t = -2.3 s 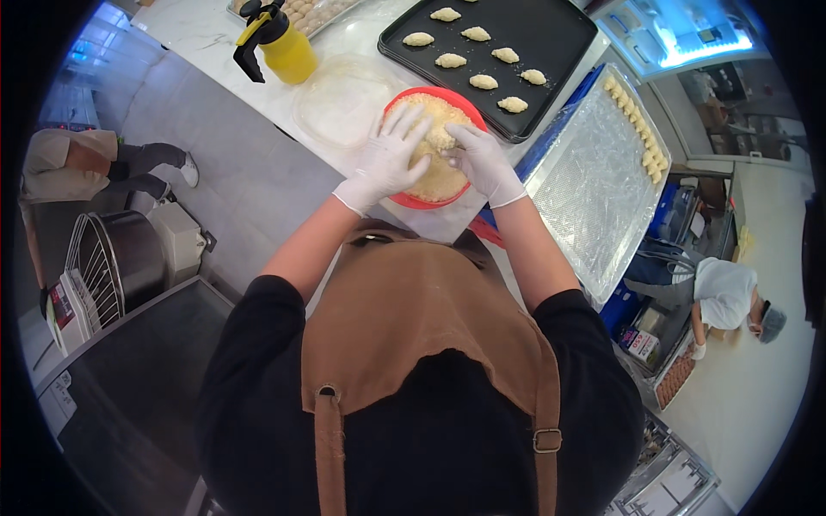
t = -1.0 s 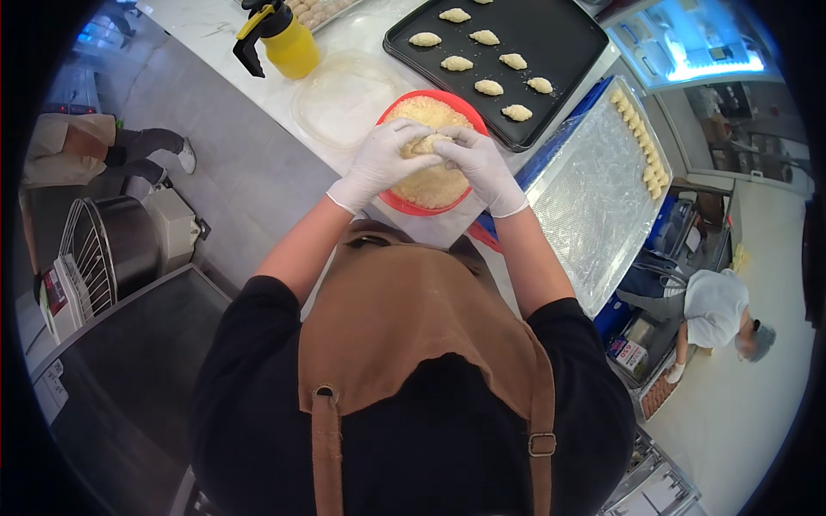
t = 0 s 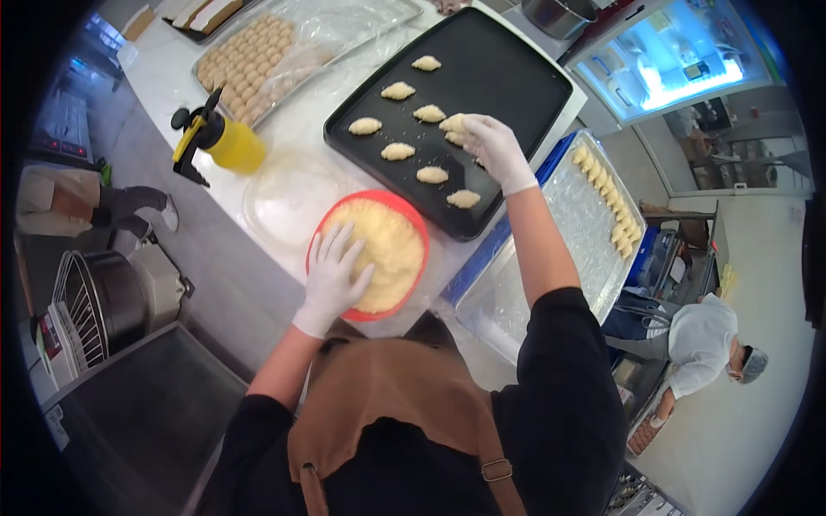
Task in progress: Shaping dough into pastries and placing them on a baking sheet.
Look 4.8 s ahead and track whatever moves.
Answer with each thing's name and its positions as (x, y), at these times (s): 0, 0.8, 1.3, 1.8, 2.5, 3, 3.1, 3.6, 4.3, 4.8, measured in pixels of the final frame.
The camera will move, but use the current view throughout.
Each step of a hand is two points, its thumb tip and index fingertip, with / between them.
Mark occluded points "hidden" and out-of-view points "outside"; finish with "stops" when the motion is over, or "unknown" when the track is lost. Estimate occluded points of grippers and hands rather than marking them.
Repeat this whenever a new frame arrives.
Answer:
small rolled dough pastry: (456, 124) (458, 84) stops
small rolled dough pastry: hidden (618, 228) (616, 231) (619, 239) (397, 244) (358, 255) (360, 248) (373, 258) (372, 255) (359, 256)
left hand: (366, 269)/(360, 240) (341, 266)/(343, 246) (337, 259)/(340, 241) (381, 279)/(379, 238) (353, 249)/(366, 230) (346, 244)/(355, 228) (345, 243)/(354, 228) (343, 246)/(345, 225) (367, 272)/(367, 239) (364, 271)/(352, 251)
right hand: (469, 121)/(460, 121) (534, 119)/(536, 121) (600, 225)/(615, 224) (621, 227)/(617, 224) (400, 246)/(405, 225) (364, 265)/(362, 249) (365, 257)/(362, 241) (375, 261)/(375, 247) (383, 240)/(374, 246) (384, 241)/(385, 231)

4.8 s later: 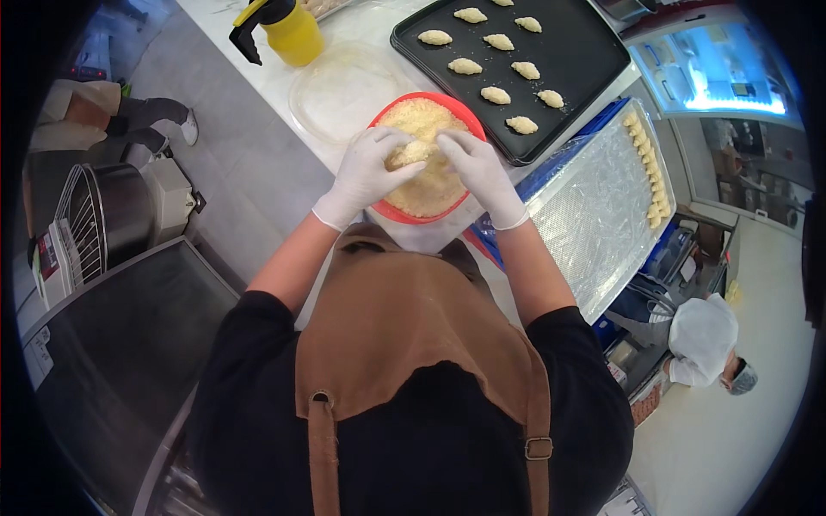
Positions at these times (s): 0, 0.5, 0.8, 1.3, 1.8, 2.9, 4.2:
small rolled dough pastry: (414, 152) (512, 74) (550, 53) stops
small rolled dough pastry: (655, 209) (655, 209) (655, 209) (655, 209) (653, 209) (525, 141) (426, 156)
left hand: (417, 168)/(407, 146) (419, 185)/(418, 143) (415, 183)/(417, 143) (398, 174)/(407, 144) (391, 168)/(402, 141) (426, 179)/(445, 157) (399, 143)/(410, 120)
right hand: (445, 140)/(444, 135) (528, 73)/(518, 72) (561, 50)/(555, 52) (565, 66)/(562, 65) (643, 209)/(655, 216) (527, 143)/(516, 125) (429, 158)/(434, 139)

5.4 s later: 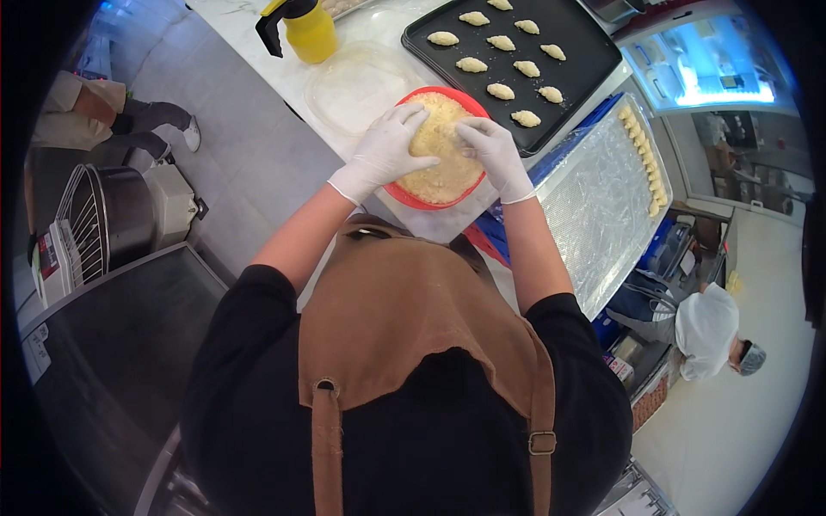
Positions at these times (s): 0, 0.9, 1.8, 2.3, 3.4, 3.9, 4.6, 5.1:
small rolled dough pastry: (462, 134) (455, 133) (458, 131) (473, 126) (575, 76) stops
small rolled dough pastry: (654, 210) (654, 210) (654, 210) (654, 210) (654, 210) (650, 206) (619, 166) (437, 140)
left hand: (438, 155)/(432, 118) (439, 139)/(461, 117) (434, 154)/(443, 111) (434, 156)/(436, 122) (413, 159)/(422, 138) (406, 158)/(412, 131) (443, 154)/(456, 130) (414, 131)/(429, 116)
right hand: (463, 127)/(455, 125) (472, 132)/(462, 133) (473, 131)/(464, 131) (486, 121)/(476, 119) (623, 101)/(623, 109) (645, 202)/(648, 212) (627, 170)/(619, 153) (442, 153)/(446, 130)

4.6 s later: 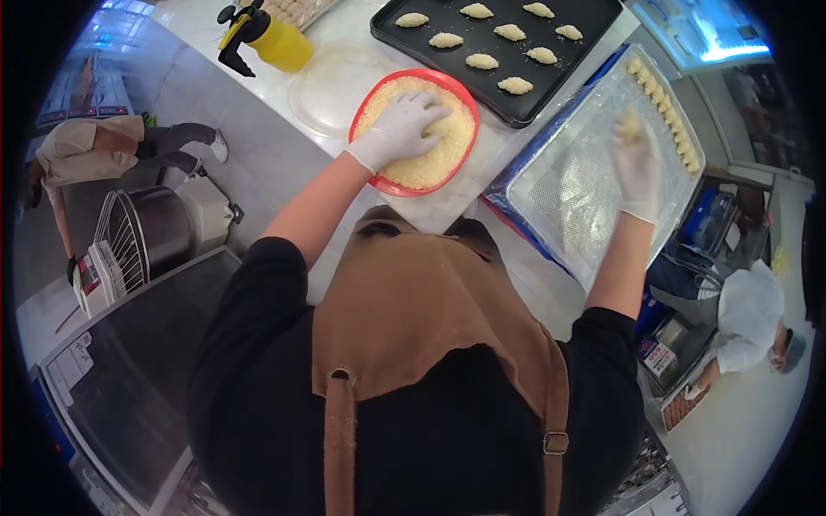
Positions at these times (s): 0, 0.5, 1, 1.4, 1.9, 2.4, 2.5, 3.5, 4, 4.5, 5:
small rolled dough pastry: (630, 126) (412, 125) (408, 124) (410, 125) (438, 126) (413, 122) (408, 125) (418, 114) (441, 111) (426, 117) (425, 118)
left hand: (434, 138)/(445, 110) (393, 119)/(405, 101) (393, 119)/(405, 102) (392, 117)/(404, 101) (418, 137)/(422, 102) (425, 139)/(421, 114) (423, 141)/(416, 122) (413, 139)/(401, 96) (429, 138)/(425, 116) (421, 124)/(420, 104) (422, 125)/(418, 108)
right hand: (642, 131)/(631, 112) (425, 137)/(424, 113) (423, 137)/(423, 114) (422, 134)/(424, 113) (450, 108)/(441, 117) (434, 108)/(431, 123) (436, 108)/(439, 119) (429, 111)/(435, 96) (468, 103)/(463, 103) (451, 109)/(443, 111) (447, 112)/(438, 114)

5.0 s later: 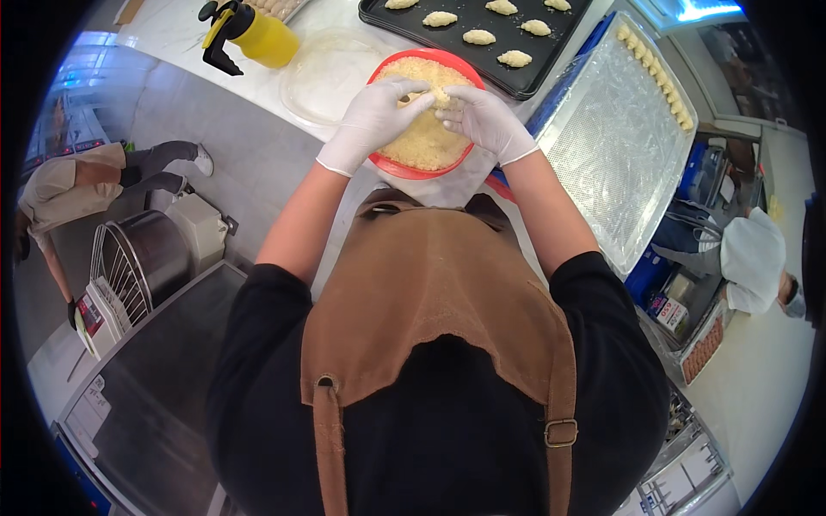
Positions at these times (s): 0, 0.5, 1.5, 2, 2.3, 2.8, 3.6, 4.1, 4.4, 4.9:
small rolled dough pastry: (432, 97) (421, 96) (407, 97) (433, 76) outside outside outside stops
silver perforated tray with plastic film: (612, 142) (612, 142) (612, 142) (612, 142) (612, 142) (612, 142) (612, 142) (614, 125) (626, 106) (618, 103)
left hand: (428, 104)/(420, 88) (426, 102)/(423, 92) (420, 112)/(411, 98) (429, 125)/(410, 85) (432, 144)/(419, 106) (431, 149)/(417, 119) (405, 132)/(398, 99) (414, 119)/(400, 91) (411, 118)/(397, 89) (376, 137)/(364, 100)
right hand: (450, 89)/(440, 92) (442, 86)/(433, 91) (419, 119)/(428, 70) (449, 64)/(440, 67) outside outside (664, 103)/(661, 104) (667, 169)/(664, 170) (680, 140)/(678, 142) (698, 110)/(694, 115)

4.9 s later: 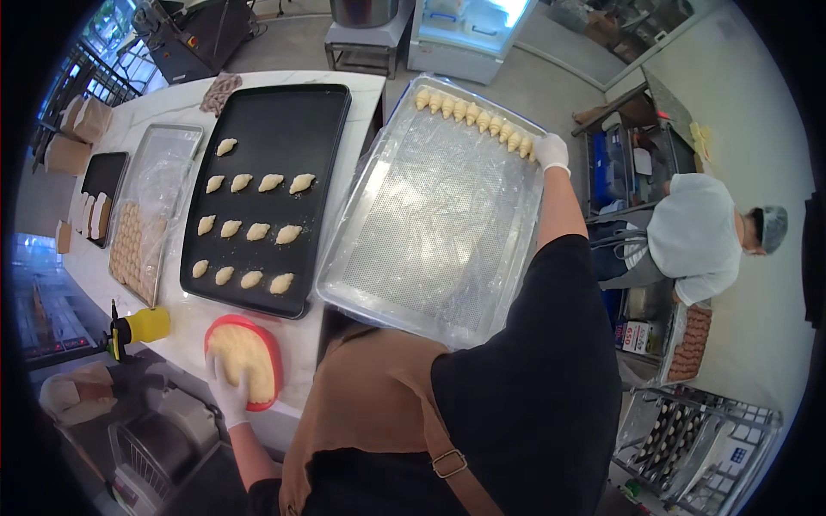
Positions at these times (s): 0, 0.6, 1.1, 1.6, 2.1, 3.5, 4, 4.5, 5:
small rolled dough pastry: (533, 154) (533, 154) (535, 143) (531, 143) (542, 166) hidden (237, 368) (227, 363) (228, 366)
right hand: (542, 141)/(543, 149) (543, 135)/(545, 141) (533, 140)/(542, 137) (531, 152)/(539, 145) (542, 151)/(539, 148) (260, 371)/(233, 355) (266, 361)/(242, 348) (231, 328)/(239, 332) (230, 339)/(233, 327)

